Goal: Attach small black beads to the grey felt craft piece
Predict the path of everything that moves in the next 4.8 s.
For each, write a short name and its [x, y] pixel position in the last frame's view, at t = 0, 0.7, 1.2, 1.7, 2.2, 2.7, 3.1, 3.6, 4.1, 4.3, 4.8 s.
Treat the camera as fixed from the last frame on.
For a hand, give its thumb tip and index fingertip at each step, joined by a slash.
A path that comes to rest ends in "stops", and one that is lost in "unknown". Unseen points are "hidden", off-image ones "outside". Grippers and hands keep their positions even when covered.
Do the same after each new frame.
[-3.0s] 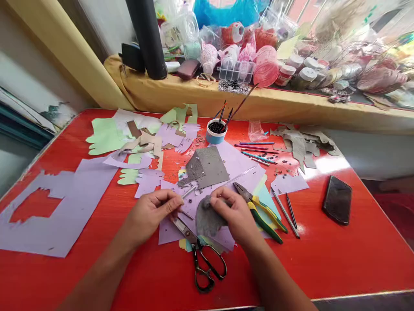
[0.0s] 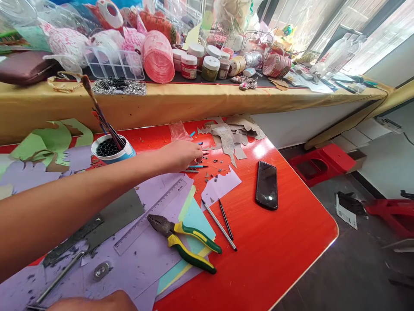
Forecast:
small black bead: hidden hidden [132, 192] outside outside outside outside outside outside outside outside
left hand: [192, 162]/[198, 163] [198, 162]/[197, 165] [136, 190]/[132, 192] outside outside outside outside outside outside outside outside

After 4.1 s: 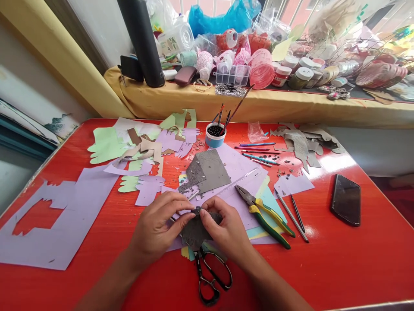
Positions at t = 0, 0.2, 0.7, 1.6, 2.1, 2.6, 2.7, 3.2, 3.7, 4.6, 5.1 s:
grey felt piece: [195, 232] [195, 233] [196, 232] [194, 234] [194, 236] [195, 239] [195, 239] [195, 241] [194, 241] [195, 237] [194, 237]
silver metal punch rod: [193, 195] [193, 195] [193, 195] [193, 195] [193, 195] [193, 195] [193, 195] [193, 195] [193, 195] [174, 188] [172, 193]
small black bead: [196, 211] [197, 211] [197, 212] [197, 213] [196, 213] [196, 216] [195, 217] [195, 219] [194, 222] hidden hidden
left hand: [193, 212]/[196, 209] [194, 213]/[202, 211] [194, 213]/[203, 214] [194, 213]/[200, 212] [197, 215]/[196, 216] [201, 218]/[194, 222] [200, 218]/[194, 222] [202, 223]/[192, 225] [194, 213]/[189, 217] [175, 189]/[177, 184] [174, 189]/[179, 191]
right hand: [201, 212]/[202, 217] [200, 212]/[200, 216] [200, 210]/[200, 215] [199, 214]/[201, 218] [198, 215]/[201, 219] [197, 218]/[199, 222] [197, 219]/[198, 222] [194, 221]/[199, 225] [195, 221]/[199, 225] [196, 219]/[200, 223] [197, 218]/[198, 223]

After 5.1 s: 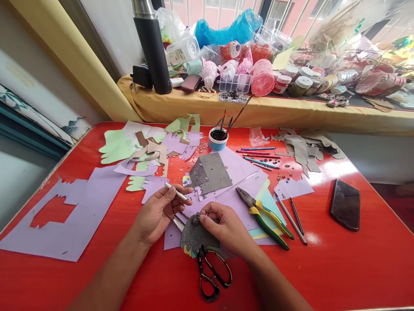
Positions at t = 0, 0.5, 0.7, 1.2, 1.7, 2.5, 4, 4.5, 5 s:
grey felt piece: [196, 235] [200, 230] [202, 229] [202, 226] [219, 219] [204, 238] [205, 229] [208, 227] [213, 224]
silver metal punch rod: [177, 193] [188, 205] [190, 205] [189, 203] [186, 202] [198, 206] [199, 209] [204, 210] [209, 210]
left hand: [179, 188]/[183, 190] [197, 208]/[200, 204] [198, 209]/[202, 206] [197, 206]/[200, 204] [196, 204]/[196, 203] [203, 209]/[207, 212] [203, 211]/[208, 211] [206, 210]/[211, 212] [209, 211]/[212, 214]
right hand: [199, 217]/[200, 221] [206, 213]/[204, 218] [207, 213]/[204, 216] [207, 212]/[205, 215] [222, 205]/[223, 211] [209, 222]/[208, 225] [209, 213]/[209, 213] [216, 212]/[213, 212] [255, 222]/[258, 201]

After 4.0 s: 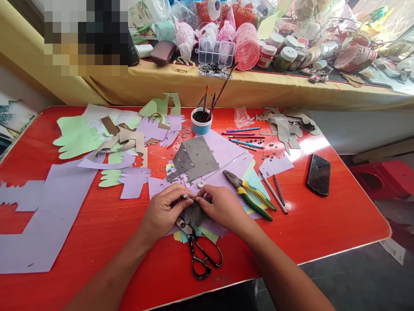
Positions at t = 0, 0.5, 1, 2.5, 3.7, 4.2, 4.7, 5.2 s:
grey felt piece: [195, 214] [197, 213] [202, 209] stops
green and yellow pliers: [246, 191] [246, 191] [246, 193] [202, 217] [186, 221] [199, 218] [204, 207] [222, 206]
silver metal punch rod: [186, 197] [191, 197] [197, 196] [199, 200] hidden hidden [199, 200] [198, 199]
left hand: [191, 198]/[196, 197] [193, 197]/[199, 198] [197, 197]/[201, 200] [197, 199]/[204, 200] [197, 199]/[203, 200] [197, 200]/[204, 199] [198, 200]/[203, 200] [195, 200]/[200, 202]
right hand: [198, 199]/[197, 199] [204, 198]/[202, 197] [243, 201]/[245, 182] [214, 214]/[201, 186] [214, 210]/[204, 180] [211, 218]/[198, 194] [214, 209]/[198, 179] [226, 209]/[219, 188]

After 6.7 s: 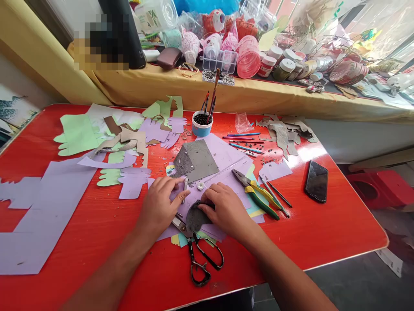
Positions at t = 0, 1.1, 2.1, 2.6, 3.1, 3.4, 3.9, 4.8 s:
grey felt piece: [197, 217] [185, 205] [186, 203] [187, 201] [189, 198] [190, 198] [194, 190] [193, 188]
left hand: [187, 188]/[183, 185] [181, 192]/[185, 190] [181, 192]/[186, 188] [183, 191]/[186, 188] [179, 187]/[178, 186] [181, 191]/[185, 185] [178, 189]/[180, 186] [181, 191]/[178, 191]
right hand: [200, 207]/[202, 204] [189, 191]/[188, 196] [187, 193]/[185, 196] [189, 192]/[186, 195] [189, 194]/[188, 191] [194, 193]/[192, 192] [189, 195]/[192, 183] [191, 196]/[194, 203]

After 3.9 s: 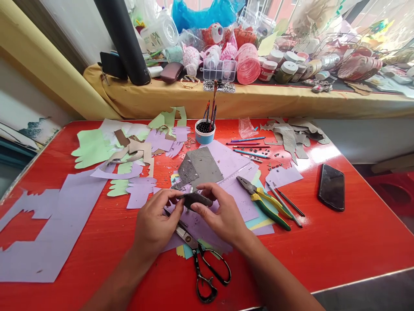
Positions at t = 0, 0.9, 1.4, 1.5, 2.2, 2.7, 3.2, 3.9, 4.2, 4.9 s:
grey felt piece: [197, 200] [195, 198] [191, 200] [193, 200] [200, 201] [197, 200] [195, 201] [200, 217] [199, 220] [195, 221]
left hand: [181, 199]/[184, 195] [184, 200]/[182, 201] [184, 202]/[181, 203] [185, 201]/[181, 202] [189, 203]/[186, 205] [187, 204]/[185, 207] [185, 201]/[183, 202] [177, 207]/[186, 213] [177, 208]/[183, 210] [179, 214]/[187, 220]
right hand: [192, 205]/[195, 192] [194, 206]/[198, 213] [194, 208]/[202, 216] [193, 208]/[201, 215] [196, 206]/[194, 211] [195, 208]/[191, 209] [195, 210]/[190, 209] [194, 217]/[186, 201] [192, 219]/[181, 208] [189, 222]/[178, 212]

